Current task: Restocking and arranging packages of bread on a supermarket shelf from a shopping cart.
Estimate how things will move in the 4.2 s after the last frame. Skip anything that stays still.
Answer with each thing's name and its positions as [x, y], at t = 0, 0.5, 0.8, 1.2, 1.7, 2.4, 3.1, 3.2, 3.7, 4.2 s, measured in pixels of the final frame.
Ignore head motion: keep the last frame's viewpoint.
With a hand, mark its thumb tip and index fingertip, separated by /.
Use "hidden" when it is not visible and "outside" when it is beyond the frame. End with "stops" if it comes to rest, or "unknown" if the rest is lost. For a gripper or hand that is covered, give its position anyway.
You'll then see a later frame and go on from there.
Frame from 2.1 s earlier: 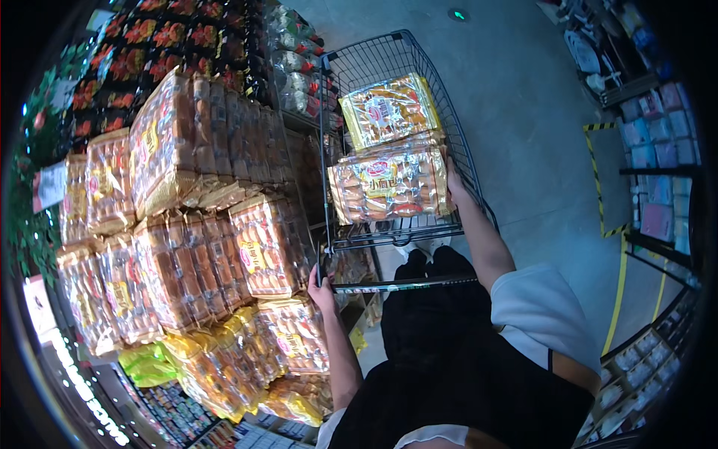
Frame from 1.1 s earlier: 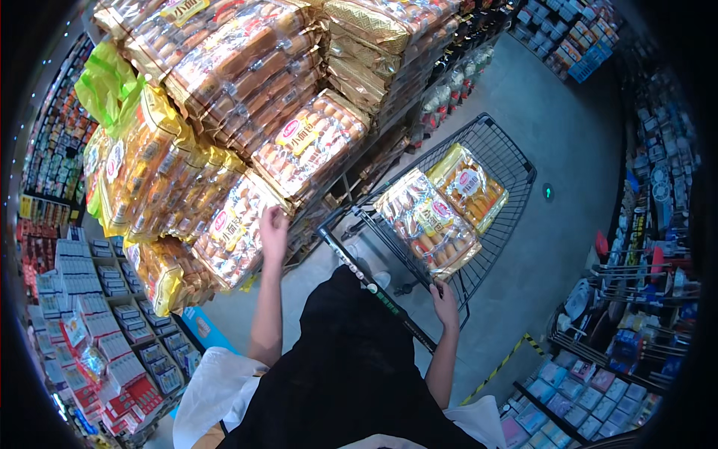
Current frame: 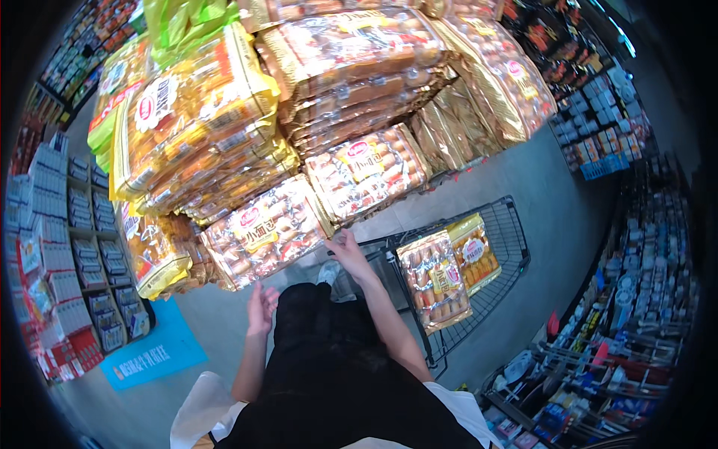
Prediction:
gold pack of mini bread rolls: [265, 231] [265, 231] [258, 229] [286, 263] [453, 352] [455, 361] [448, 334] [446, 332] [373, 367] [373, 367]
left hand: [257, 283]/[265, 285] [233, 268]/[251, 269] [228, 269]/[241, 264] [233, 292]/[244, 277] [412, 313]/[414, 309] [456, 330]/[451, 322] [454, 316]/[456, 316] [453, 314]/[456, 316] [413, 338]/[415, 328] [402, 343]/[407, 333]
right hand: [327, 241]/[337, 230] [319, 233]/[328, 232] [313, 237]/[324, 233] [343, 312]/[355, 275] [457, 404]/[475, 390] [463, 378]/[477, 380] [448, 333]/[462, 344] [445, 334]/[458, 343] [431, 357]/[456, 351] [421, 359]/[429, 348]

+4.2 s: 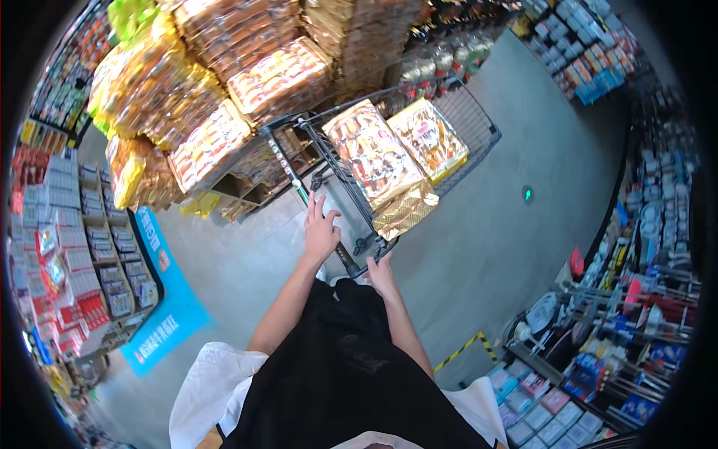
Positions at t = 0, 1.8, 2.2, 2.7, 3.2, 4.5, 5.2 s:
black wire shopping cart: [381, 168] [324, 198] [303, 198] [299, 197] [299, 193] [299, 191] [305, 193]
gold pack of mini bread rolls: [278, 75] [278, 75] [278, 77] [275, 76] [277, 87] [272, 75] [304, 59]
left hand: [332, 228]/[336, 215] [239, 287]/[225, 281] [235, 292]/[220, 288] [236, 290]/[220, 286] [236, 291]/[220, 286] [236, 287]/[220, 282] [234, 294]/[219, 290]
right hand: [368, 256]/[384, 249] [316, 91]/[321, 103] [299, 75]/[307, 87] [294, 66]/[298, 79] [307, 77]/[305, 82] [291, 79]/[292, 83] [405, 185]/[410, 167]

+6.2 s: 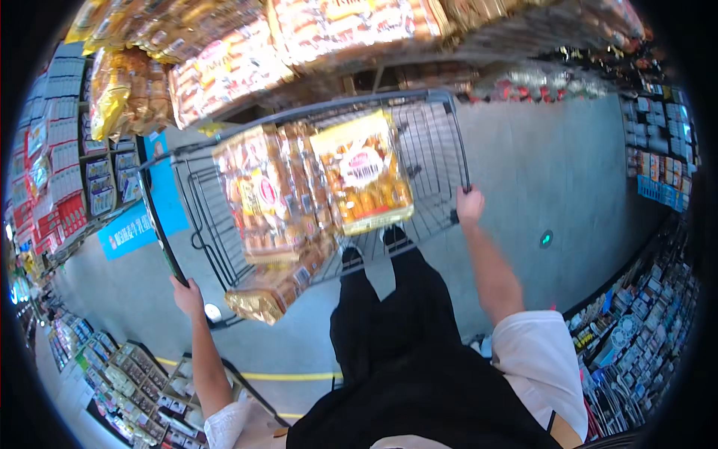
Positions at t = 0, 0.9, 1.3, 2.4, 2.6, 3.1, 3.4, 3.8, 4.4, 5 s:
black wire shopping cart: [314, 196] [280, 201] [278, 200] [273, 207] [274, 211] [280, 200] [265, 199] [258, 201] [249, 212] [255, 208]
yellow pack of soft bread: hidden hidden hidden [295, 102] [329, 190] [314, 187] [283, 206] [283, 206] [283, 206] hidden
yellow pack of soft bread: hidden outside outside outside outside outside outside outside outside [285, 205]
left hand: [188, 280]/[174, 274] [185, 285]/[173, 280] [180, 282]/[169, 278] [175, 279]/[161, 273] [173, 282]/[160, 277] [173, 282]/[159, 278] [171, 286]/[158, 280] [171, 284]/[158, 278] [171, 284]/[158, 278] [165, 285]/[156, 280]
right hand: [458, 186]/[465, 191] [430, 193]/[439, 194] outside [389, 81]/[375, 61] [367, 175]/[363, 157] [328, 176]/[341, 160] [208, 58]/[211, 63] outside outside [291, 198]/[291, 171]

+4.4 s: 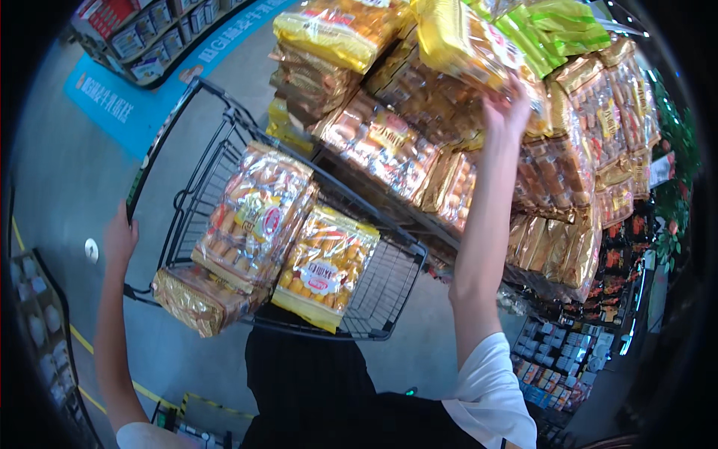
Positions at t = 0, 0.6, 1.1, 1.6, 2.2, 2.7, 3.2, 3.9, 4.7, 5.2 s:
black wire shopping cart: [280, 241] [286, 242] [281, 241] [278, 243] [280, 242] [287, 244] [286, 249] [298, 251] [300, 238] [292, 235]
yellow pack of soft bread: [480, 56] [340, 272] [318, 269] [321, 269] [323, 267] [339, 267] stops
yellow pack of soft bread: [426, 81] [426, 81] [426, 81] [426, 81] [426, 81] [426, 81] [426, 81] [426, 81] [426, 81] [454, 66]
left hand: [131, 221]/[123, 199] [128, 218]/[123, 200] [127, 216]/[121, 199] [127, 216]/[120, 199] [132, 214]/[126, 198] [136, 208]/[130, 192] [131, 217]/[118, 197] [151, 208]/[147, 207] [151, 203]/[140, 188] [152, 209]/[141, 197]
right hand: [513, 79]/[510, 77] [369, 278]/[370, 255] [323, 271]/[359, 263] [329, 277]/[356, 261] [297, 277]/[307, 251] [344, 323]/[348, 323] [335, 327]/[341, 326] [345, 336]/[360, 320] [489, 89]/[471, 97] [496, 72]/[471, 86]

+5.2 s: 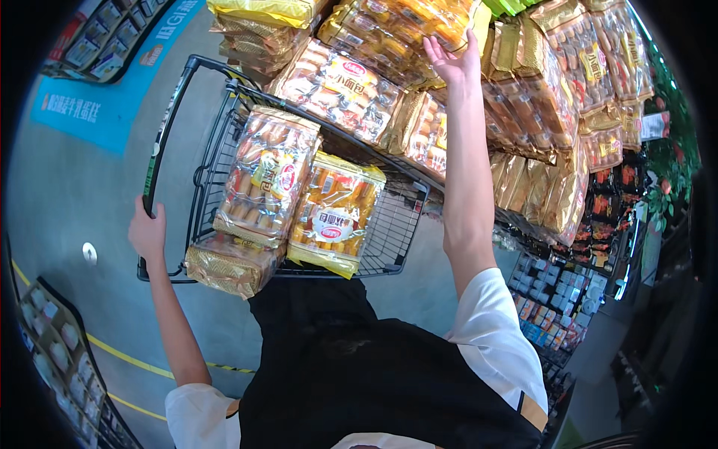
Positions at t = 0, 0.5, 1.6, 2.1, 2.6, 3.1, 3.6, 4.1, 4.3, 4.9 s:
black wire shopping cart: [286, 196] [283, 189] [288, 204] [277, 186] [268, 188] [281, 194] [290, 192] [278, 197] [275, 201] [282, 198]
yellow pack of soft bread: [426, 17] outside [437, 243] [380, 205] [368, 204] [383, 208] stops
yellow pack of soft bread: [393, 39] [393, 39] [393, 39] [393, 39] [393, 39] [393, 39] [393, 39] [407, 10] [411, 13] [418, 184]
left hand: [156, 204]/[143, 196] [155, 202]/[142, 195] [154, 196]/[139, 188] [135, 203]/[125, 187] [138, 248]/[117, 232] [141, 230]/[133, 230] [155, 228]/[152, 235] [156, 232]/[151, 239] [155, 236]/[150, 242] [149, 228]/[146, 235]
right hand: [466, 33]/[441, 44] [482, 17]/[459, 31] [463, 242]/[477, 234] [366, 225]/[381, 225] [357, 230]/[369, 217] [387, 193]/[388, 188] [440, 42]/[419, 56] [463, 32]/[440, 38] [454, 17]/[437, 23] [460, 194]/[462, 183]

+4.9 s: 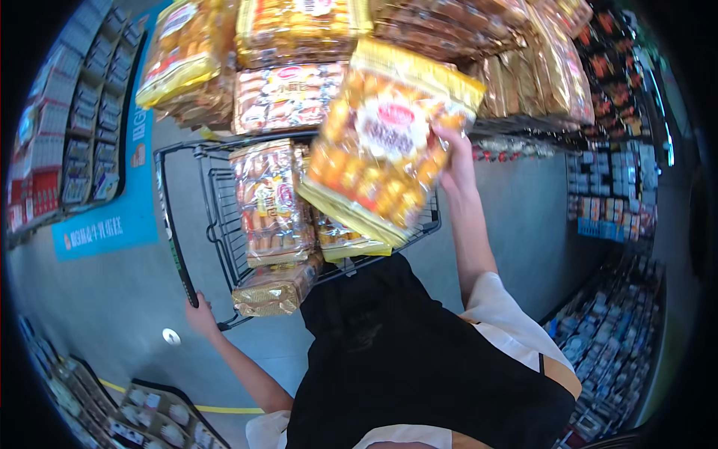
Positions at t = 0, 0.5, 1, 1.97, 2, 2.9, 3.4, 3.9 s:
black wire shopping cart: [301, 213] [288, 211] [286, 210] [299, 211] [300, 210] [302, 209] [303, 212] [305, 217]
yellow pack of soft bread: [390, 140] [455, 160] [408, 189] [409, 168] [409, 166] [413, 172] [416, 185] [416, 185]
left hand: [199, 291]/[200, 298] [192, 300]/[179, 298] [201, 316]/[178, 312] [211, 315]/[182, 314] [211, 315]/[182, 314] [210, 315]/[180, 317] [203, 302]/[185, 299] [196, 297]/[188, 297]
right hand: [436, 127]/[435, 116] [449, 173]/[462, 168] [405, 220]/[419, 199] [401, 185]/[415, 172] [400, 183]/[414, 170] [410, 206]/[413, 175] [411, 243]/[414, 228] [406, 258]/[414, 241]

